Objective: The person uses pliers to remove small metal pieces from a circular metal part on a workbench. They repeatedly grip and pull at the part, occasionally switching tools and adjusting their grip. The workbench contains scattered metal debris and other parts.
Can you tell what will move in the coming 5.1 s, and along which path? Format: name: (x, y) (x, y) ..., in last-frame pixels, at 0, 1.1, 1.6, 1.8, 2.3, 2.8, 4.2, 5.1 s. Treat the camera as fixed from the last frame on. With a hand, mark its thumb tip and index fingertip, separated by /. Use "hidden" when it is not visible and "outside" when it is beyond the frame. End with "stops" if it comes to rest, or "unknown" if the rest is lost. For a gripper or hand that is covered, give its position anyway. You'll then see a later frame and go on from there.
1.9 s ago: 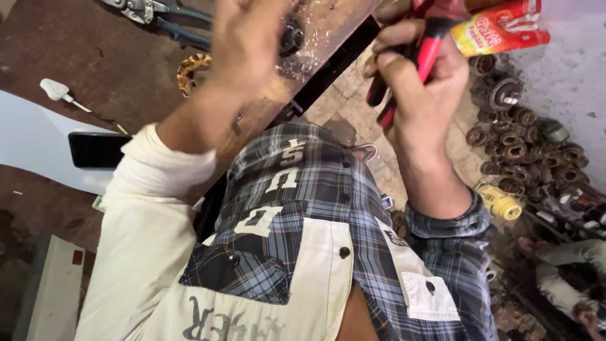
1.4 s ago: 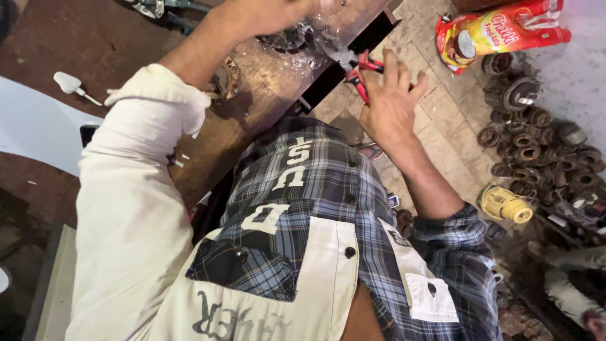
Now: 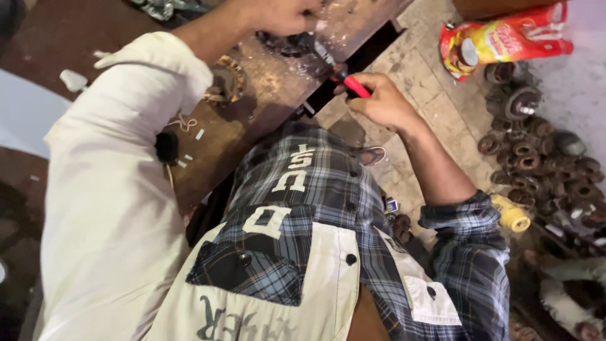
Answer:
red-handled pliers: (341, 73) (351, 61) (339, 68) (331, 68) (346, 84) (362, 31) (329, 72) (339, 59)
dark circular metal stator: (287, 38) (281, 32) (276, 35) (273, 35) (273, 38) (269, 32) (271, 37) (272, 38)
left hand: (323, 24)/(317, 18) (312, 17)/(302, 16) (309, 31)/(306, 22) (306, 29)/(306, 20) (293, 13)/(298, 6) (301, 22)/(294, 13) (295, 20)/(296, 9) (310, 23)/(304, 16)
right hand: (354, 102)/(344, 89) (372, 96)/(366, 71) (352, 97)/(338, 82) (344, 95)/(334, 77) (364, 107)/(354, 88) (378, 52)/(381, 33) (345, 95)/(339, 78) (359, 90)/(352, 63)

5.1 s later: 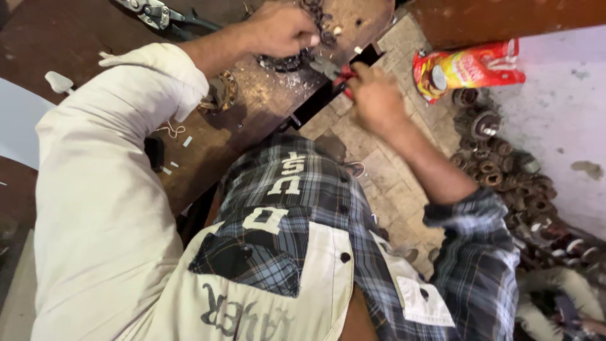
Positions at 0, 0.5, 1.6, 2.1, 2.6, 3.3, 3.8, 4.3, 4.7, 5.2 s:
red-handled pliers: (341, 75) (324, 80) (339, 77) (331, 85) (334, 79) (354, 47) (343, 76) (323, 86) (330, 76) (339, 76)
dark circular metal stator: (281, 53) (281, 52) (280, 46) (280, 54) (287, 53) (281, 42) (283, 46) (276, 52) (276, 42) (277, 41)
left hand: (316, 41)/(311, 36) (311, 46)/(311, 37) (311, 38)/(304, 31) (309, 45)/(304, 36) (302, 29)/(300, 24) (302, 24)/(294, 26) (307, 31)/(295, 30) (306, 38)/(301, 33) (291, 20)/(291, 20) (303, 33)/(299, 28)
right hand: (359, 103)/(353, 79) (343, 101)/(331, 88) (350, 106)/(349, 85) (340, 111)/(327, 93) (343, 104)/(339, 87) (359, 65)/(362, 55) (356, 103)/(355, 88) (335, 113)/(324, 104) (343, 96)/(339, 82) (349, 100)/(345, 84)

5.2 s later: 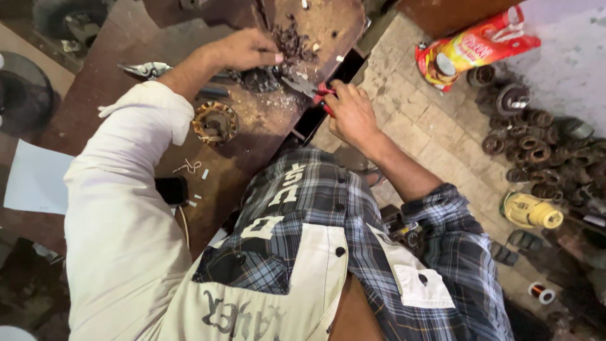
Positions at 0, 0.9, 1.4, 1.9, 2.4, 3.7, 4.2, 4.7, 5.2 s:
red-handled pliers: (318, 93) (303, 100) (326, 59) (323, 62) (313, 92) (313, 81) (312, 101) (295, 115) (302, 108)
dark circular metal stator: (259, 76) (264, 85) (261, 81) (265, 75) (257, 78) (268, 83) (263, 83) (251, 99) (259, 85)
left hand: (279, 64)/(277, 60) (283, 69)/(280, 60) (271, 55)/(274, 56) (274, 56)/(267, 59) (278, 65)/(271, 64) (287, 68)/(277, 64) (291, 77)/(280, 71) (272, 86)/(260, 79) (284, 83)/(276, 76)
right hand: (333, 112)/(326, 99) (319, 121)/(308, 111) (342, 78)/(334, 63) (335, 90)/(327, 68) (334, 118)/(320, 98) (340, 102)/(327, 90) (329, 123)/(324, 121) (310, 129)/(301, 120) (319, 126)/(314, 121)

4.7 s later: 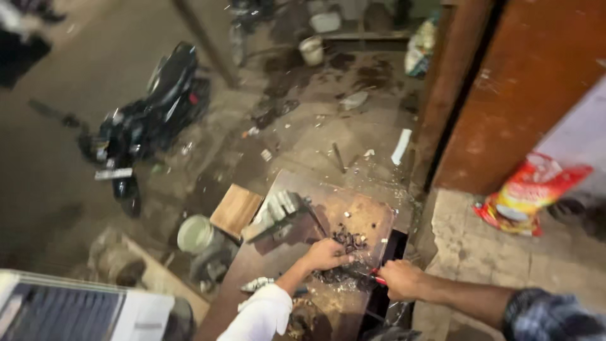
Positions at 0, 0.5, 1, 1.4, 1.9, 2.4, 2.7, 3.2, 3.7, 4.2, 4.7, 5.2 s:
red-handled pliers: (373, 276) (375, 268) (379, 279) (381, 258) (387, 270) (394, 264) (382, 220) (392, 250) (381, 255) (374, 247) (383, 265) (379, 228)
dark circular metal stator: (332, 272) (336, 259) (338, 263) (341, 255) (346, 262) (341, 260) (334, 258) (334, 253) (338, 252) (339, 252) (339, 253) (331, 248)
left hand: (346, 256)/(336, 253) (354, 251)/(347, 248) (356, 254)/(352, 247) (359, 246)/(350, 242) (360, 250)/(354, 246) (354, 247)/(347, 242) (349, 241)/(339, 236) (348, 239)/(341, 234) (356, 241)/(342, 237) (354, 243)/(347, 238) (357, 246)/(350, 239) (336, 234)/(335, 232)
right hand: (391, 286)/(380, 279) (396, 281)/(391, 277) (396, 294)/(388, 296) (403, 269)/(393, 258) (401, 280)/(397, 279) (412, 271)/(403, 262) (396, 225)/(395, 215) (416, 263)/(401, 251) (402, 274)/(390, 256) (399, 262)/(388, 252) (400, 278)/(392, 272) (401, 242)/(397, 235)

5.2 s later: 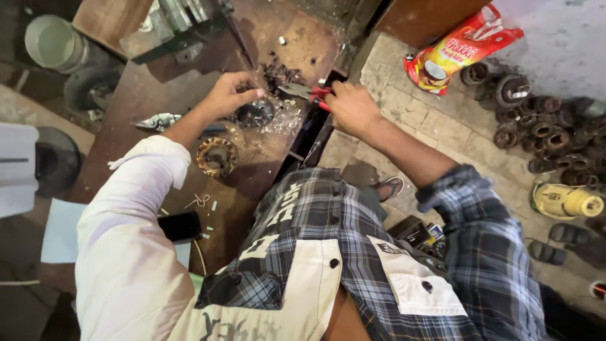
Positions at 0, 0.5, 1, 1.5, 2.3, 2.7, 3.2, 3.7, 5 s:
red-handled pliers: (314, 94) (314, 116) (310, 129) (303, 138) (305, 140) (335, 79) (328, 109) (325, 115) (324, 125)
dark circular metal stator: (254, 112) (258, 114) (258, 127) (256, 131) (261, 124) (273, 107) (271, 111) (283, 113) (274, 113)
left hand: (260, 95)/(261, 92) (279, 101)/(267, 101) (272, 120)/(263, 109) (269, 126)/(266, 120) (275, 112)/(270, 107) (275, 88)/(278, 86) (286, 95)/(283, 97) (297, 101)/(289, 98) (290, 93)/(287, 96)
right hand: (335, 113)/(333, 104) (338, 137)/(327, 117) (319, 154)/(306, 138) (315, 156)/(304, 137) (325, 150)/(311, 129) (354, 98)/(350, 85) (352, 126)/(338, 110) (345, 133)/(335, 116) (345, 144)/(322, 117)

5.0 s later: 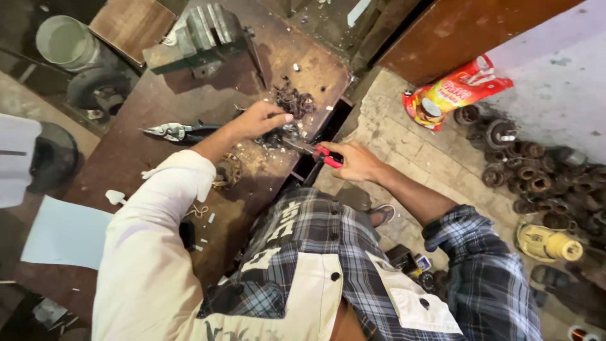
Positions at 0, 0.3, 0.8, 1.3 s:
red-handled pliers: (317, 152) (332, 141) (324, 109) (323, 140)
right hand: (335, 173)/(316, 145) (348, 157)/(346, 130) (338, 125)/(344, 120) (348, 160)/(340, 142)

